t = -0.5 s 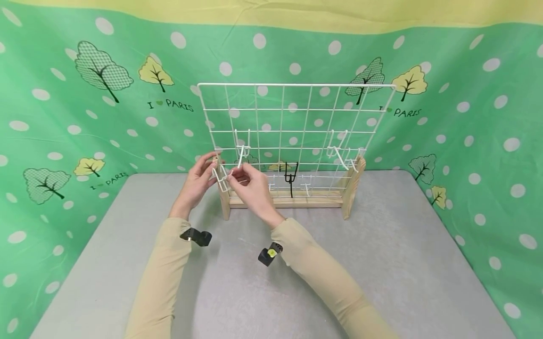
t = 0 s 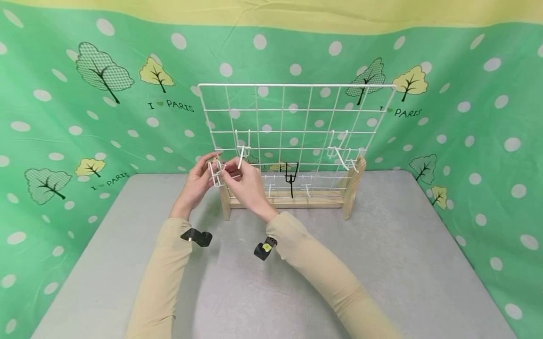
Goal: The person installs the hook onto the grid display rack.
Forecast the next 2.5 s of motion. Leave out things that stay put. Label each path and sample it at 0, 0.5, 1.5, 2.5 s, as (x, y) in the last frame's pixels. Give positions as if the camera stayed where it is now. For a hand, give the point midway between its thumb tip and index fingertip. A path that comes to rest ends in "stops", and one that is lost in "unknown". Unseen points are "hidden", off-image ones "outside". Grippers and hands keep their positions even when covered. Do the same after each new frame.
small white wire hook: (216, 172) (221, 163) (226, 157) (227, 160)
right hand: (218, 170) (222, 162) (224, 160) (220, 168)

